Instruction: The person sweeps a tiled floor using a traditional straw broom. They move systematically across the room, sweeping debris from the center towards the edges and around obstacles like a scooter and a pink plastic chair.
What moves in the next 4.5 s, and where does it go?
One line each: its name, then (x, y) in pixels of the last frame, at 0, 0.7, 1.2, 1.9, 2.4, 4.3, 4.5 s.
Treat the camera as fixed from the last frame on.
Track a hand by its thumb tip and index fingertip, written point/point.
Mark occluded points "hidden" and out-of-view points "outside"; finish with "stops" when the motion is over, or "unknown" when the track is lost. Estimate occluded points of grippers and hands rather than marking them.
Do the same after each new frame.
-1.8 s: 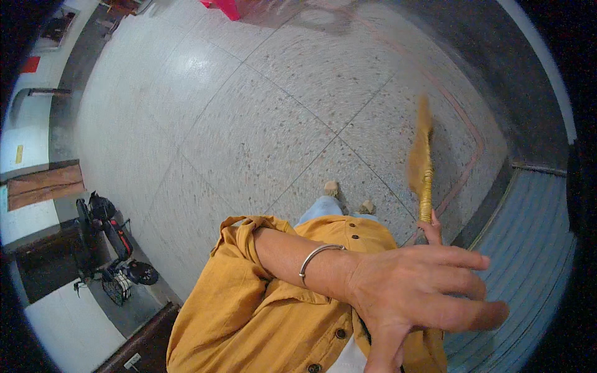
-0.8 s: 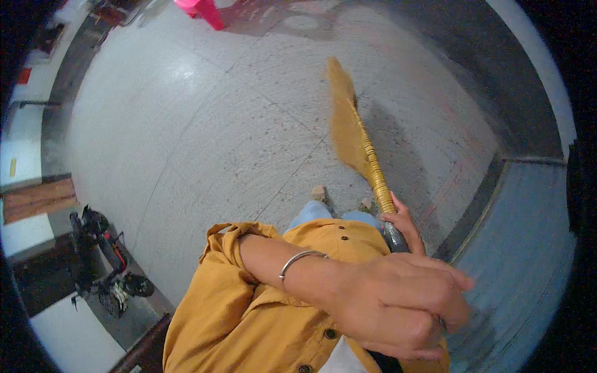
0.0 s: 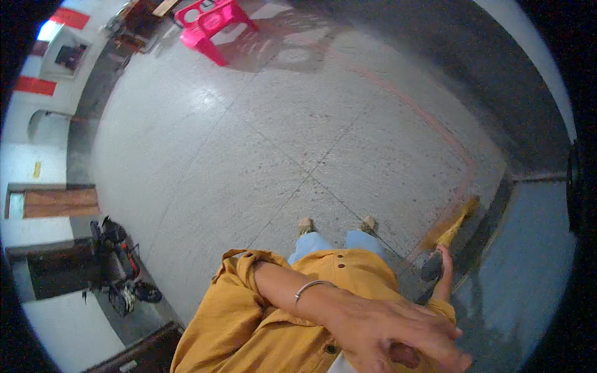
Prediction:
straw broom with yellow wrapped handle: (449, 235) (407, 178) (388, 172) (460, 175) (472, 174) (435, 100) (418, 108)
left hand: outside (454, 364)/(475, 336) (377, 200)/(382, 190) (452, 32)/(455, 35) unknown
right hand: (435, 248)/(437, 243) (415, 221)/(419, 203) (393, 213)/(401, 195) (455, 209)/(458, 202) (468, 198)/(469, 193) (447, 121)/(444, 115) (431, 128)/(429, 123)

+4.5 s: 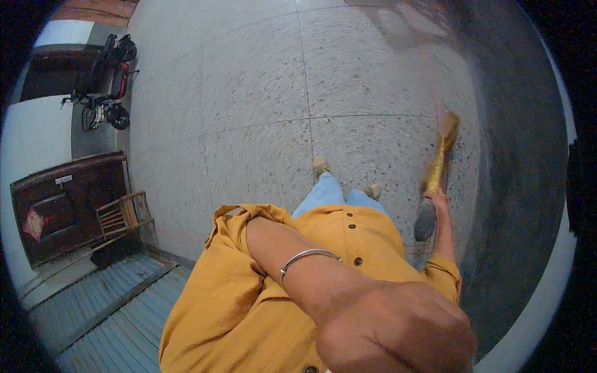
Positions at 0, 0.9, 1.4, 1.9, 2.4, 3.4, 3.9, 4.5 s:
straw broom with yellow wrapped handle: (436, 171) (402, 149) (325, 112) (366, 118) (422, 95) (453, 92) (453, 81) (460, 51)
left hand: (412, 315)/(382, 307) (122, 284)/(129, 297) (97, 225)/(103, 225) (103, 181)/(114, 169) unknown
right hand: (425, 196)/(430, 190) (400, 180)/(404, 166) (340, 140)/(345, 123) (372, 144)/(376, 128) (430, 135)/(436, 118) (462, 128)/(464, 117) (449, 103)/(452, 99) (462, 71)/(468, 69)

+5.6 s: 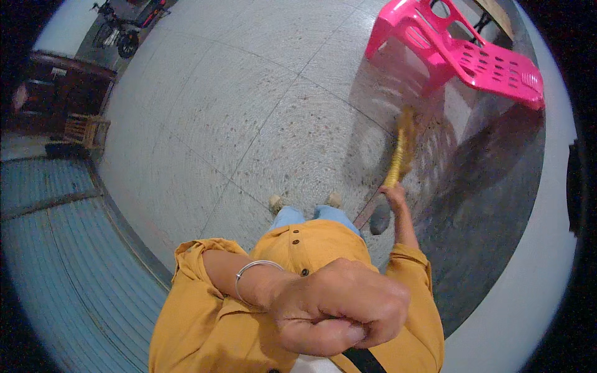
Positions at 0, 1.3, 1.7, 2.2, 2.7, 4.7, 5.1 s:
straw broom with yellow wrapped handle: (396, 166) (290, 156) (288, 143) (253, 149) (286, 100) (219, 79) (195, 98)
left hand: (349, 337)/(345, 341) (93, 295)/(90, 296) (72, 274)/(69, 272) (67, 270)/(65, 262) (57, 201)/(66, 204) (79, 49)/(82, 39) (64, 69)/(69, 63)
right hand: (381, 189)/(385, 186) (295, 163)/(297, 171) (299, 162)/(299, 167) (257, 155)/(260, 162) (286, 105)/(289, 112) (235, 83)/(234, 80) (209, 91)/(211, 93)

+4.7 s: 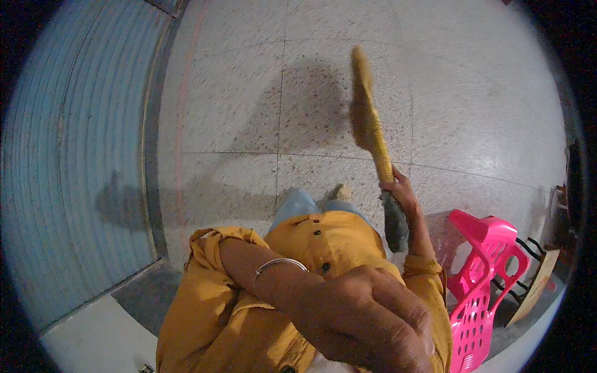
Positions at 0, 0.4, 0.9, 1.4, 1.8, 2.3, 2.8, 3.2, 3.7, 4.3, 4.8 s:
straw broom with yellow wrapped handle: (379, 149) (343, 124) (377, 94) (341, 56) (432, 71) (385, 35) (439, 62) (433, 41) (381, 5) outside outside
left hand: outside (291, 273)/(364, 281) outside unknown
right hand: (381, 183)/(383, 168) (360, 150)/(358, 143) (377, 123)/(379, 117) (358, 73)/(356, 74) (433, 91)/(432, 89) (400, 56)/(395, 54) (446, 79)/(442, 79) (434, 57)/(432, 55) (390, 17)/(388, 18) (415, 8)/(418, 10) outside

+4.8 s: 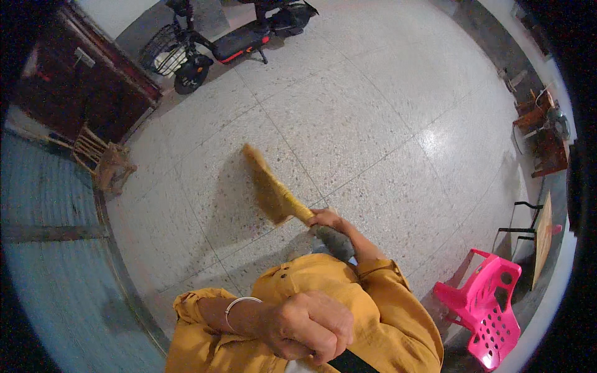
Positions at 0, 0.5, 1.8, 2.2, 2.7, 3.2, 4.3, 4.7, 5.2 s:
straw broom with yellow wrapped handle: (293, 204) (390, 144) (365, 148) (402, 170) (403, 268) (419, 204) (441, 189) (444, 127) (467, 213)
left hand: (316, 360)/(313, 359) (430, 188)/(413, 231) (351, 52)/(320, 78) (350, 71)/(322, 89) (458, 131)/(433, 129) (507, 173)/(500, 169) (507, 84)/(500, 89) (513, 73)/(506, 75) (533, 103)/(526, 105)
right hand: (308, 223)/(306, 218) (389, 163)/(388, 160) (348, 136)/(345, 138) (386, 179)/(383, 179) (378, 260)/(377, 262) (403, 192)/(402, 198) (425, 178)/(427, 186) (435, 133)/(437, 138) (454, 208)/(455, 214)

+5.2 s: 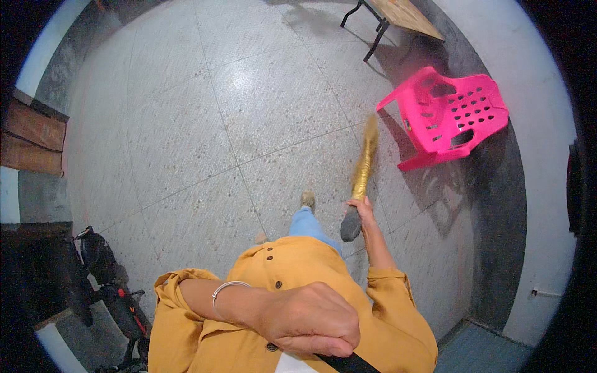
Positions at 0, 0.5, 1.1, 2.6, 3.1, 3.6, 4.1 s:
straw broom with yellow wrapped handle: (361, 177) (357, 156) (381, 131) (358, 105) (319, 71) (340, 69) (326, 34)
left hand: (347, 353)/(336, 346) (462, 223)/(450, 231) (452, 152)/(455, 153) (403, 23)/(406, 35) outside outside outside
right hand: (351, 201)/(355, 196) (351, 180)/(354, 175) (373, 151)/(378, 147) (346, 123)/(351, 122) (329, 84)/(329, 85) (333, 82)/(336, 82) (334, 45)/(333, 44)

